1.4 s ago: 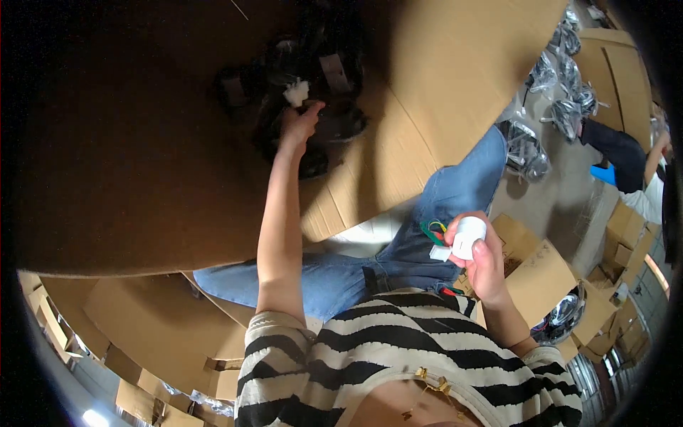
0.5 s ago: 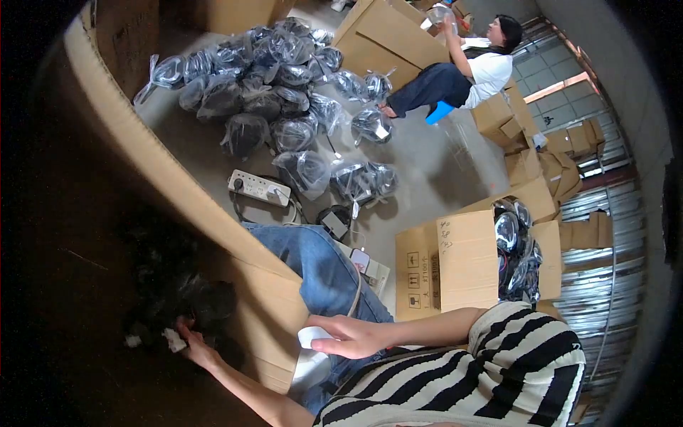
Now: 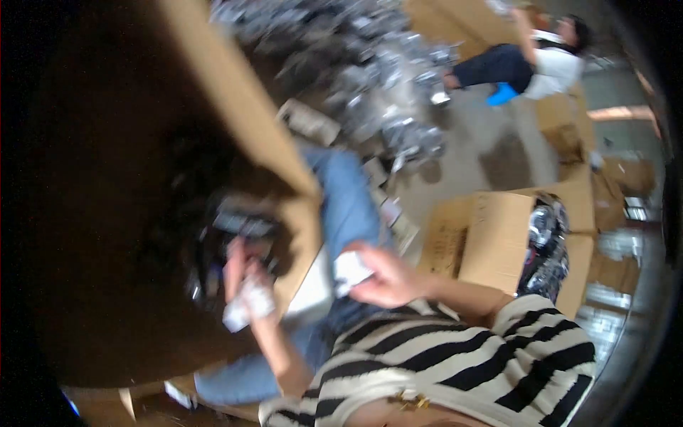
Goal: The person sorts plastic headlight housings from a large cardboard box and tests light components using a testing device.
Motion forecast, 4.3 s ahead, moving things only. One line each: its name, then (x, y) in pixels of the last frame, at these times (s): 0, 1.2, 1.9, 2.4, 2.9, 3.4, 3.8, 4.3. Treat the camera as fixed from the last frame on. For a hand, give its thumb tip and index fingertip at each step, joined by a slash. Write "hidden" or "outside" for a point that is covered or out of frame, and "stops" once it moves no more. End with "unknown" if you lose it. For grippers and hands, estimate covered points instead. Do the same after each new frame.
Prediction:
white handheld tester with wires: (351, 269) (404, 278) (401, 279) (388, 259) (348, 241) (334, 228) (325, 231) (337, 258)
bunch of black headlights with white plugs: (237, 248) (296, 276) (292, 279) (248, 275) (232, 218) (257, 220) (236, 228) (201, 236)
left hand: (251, 263)/(234, 239) (361, 336)/(370, 322) (365, 334)/(372, 317) (207, 286)/(216, 260) (195, 188)/(198, 183) (196, 190)/(198, 191) (190, 189)/(195, 190) (194, 232)/(201, 233)
right hand: (356, 291)/(342, 267) (413, 303)/(386, 285) (404, 293)/(387, 276) (387, 270)/(371, 257) (349, 249)/(339, 243) (332, 233)/(329, 235) (319, 234)/(323, 239) (337, 267)/(329, 261)

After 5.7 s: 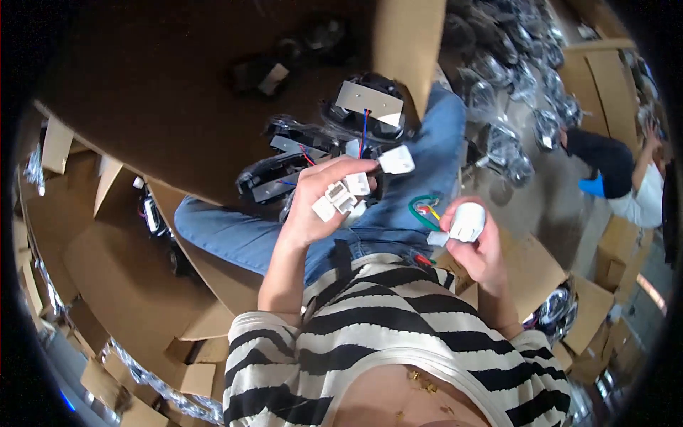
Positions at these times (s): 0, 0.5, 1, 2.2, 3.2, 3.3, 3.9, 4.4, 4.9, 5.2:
white handheld tester with wires: (466, 222) (530, 197) (535, 209) (561, 222) (502, 228) (493, 233) (454, 221) (473, 189) (467, 151) (465, 162)
bunch of black headlights with white plugs: (326, 144) (360, 132) (367, 135) (403, 146) (136, 307) (121, 307) (163, 237) stops
small bunch of black headlights with white plugs: (269, 78) (269, 78) (269, 78) (269, 78) (269, 78) (269, 78) (269, 78) (269, 78) (287, 80) (323, 96)
left hand: (369, 188)/(375, 170) (417, 214)/(435, 191) (422, 220)/(442, 196) (528, 211)/(529, 206) unknown
right hand: (453, 243)/(452, 210) (511, 227)/(510, 188) (514, 236)/(515, 199) (568, 228)/(562, 212) (499, 232)/(498, 217) (486, 239)/(487, 220) (444, 231)/(446, 208) (461, 204)/(460, 177) (459, 169)/(454, 143) (453, 181)/(452, 151)

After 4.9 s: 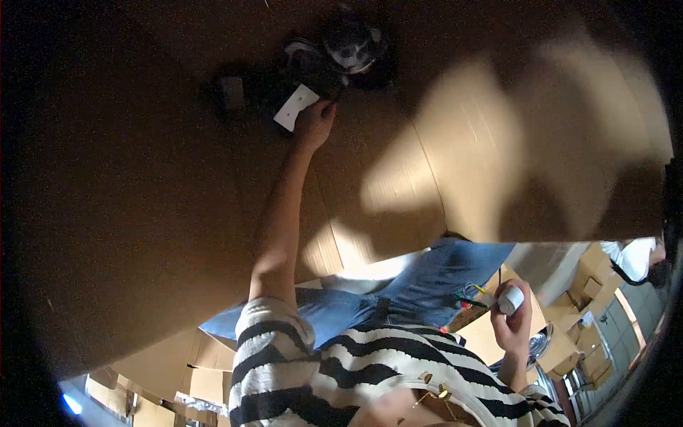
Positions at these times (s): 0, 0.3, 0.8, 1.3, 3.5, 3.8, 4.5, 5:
white handheld tester with wires: (511, 300) (506, 314) (509, 345) (500, 357) (373, 410) (379, 399) (469, 378) (503, 337)
small bunch of black headlights with white plugs: (298, 106) (371, 199) (428, 293) (436, 295) (325, 342) (338, 334) (347, 313) (337, 99)
left hand: (334, 108)/(327, 103) (394, 214)/(402, 203) (445, 338)/(453, 329) (438, 343)/(450, 339) (352, 407)/(352, 403) (360, 402)/(359, 397) (311, 329)/(326, 307) (345, 31)/(334, 40)
right hand: (498, 313)/(503, 288) (489, 325)/(499, 302) (488, 356)/(500, 338) (480, 367)/(493, 351) (384, 412)/(371, 406) (387, 405)/(378, 395) (458, 382)/(467, 369) (492, 345)/(498, 324)

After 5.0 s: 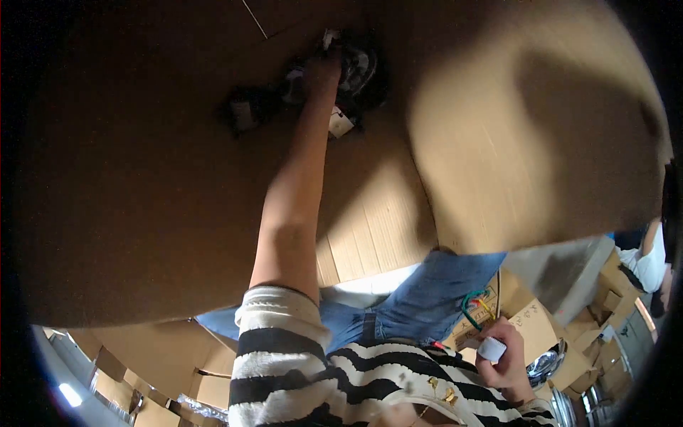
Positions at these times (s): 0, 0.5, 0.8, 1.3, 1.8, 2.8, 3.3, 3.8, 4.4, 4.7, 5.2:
white handheld tester with wires: (491, 350) (496, 328) (495, 333) (506, 354) (524, 371) (558, 343) (545, 349) (558, 317) (548, 300) (543, 292) (532, 321)
small bunch of black headlights with white plugs: (337, 120) (329, 118) (337, 115) (403, 280) (421, 304) (411, 272) (394, 300) (276, 182) (278, 122) (282, 122) (364, 199)
left hand: (339, 56)/(331, 64) (351, 50)/(348, 51) (382, 125)/(386, 117) (426, 326)/(456, 316) (451, 338)/(479, 331) (511, 342)/(525, 337) (480, 344)/(492, 335) (314, 155)/(312, 148) (356, 126)/(354, 133) (349, 109)/(344, 112) (402, 252)/(416, 221)
right hand: (479, 358)/(485, 335) (482, 339)/(490, 315) (479, 344)/(487, 321) (479, 368)/(491, 344) (497, 376)/(513, 357) (551, 355)/(559, 334) (559, 359)/(551, 336) (570, 322)/(560, 300) (573, 298)/(560, 289) (563, 292)/(554, 277) (516, 335)/(526, 309)

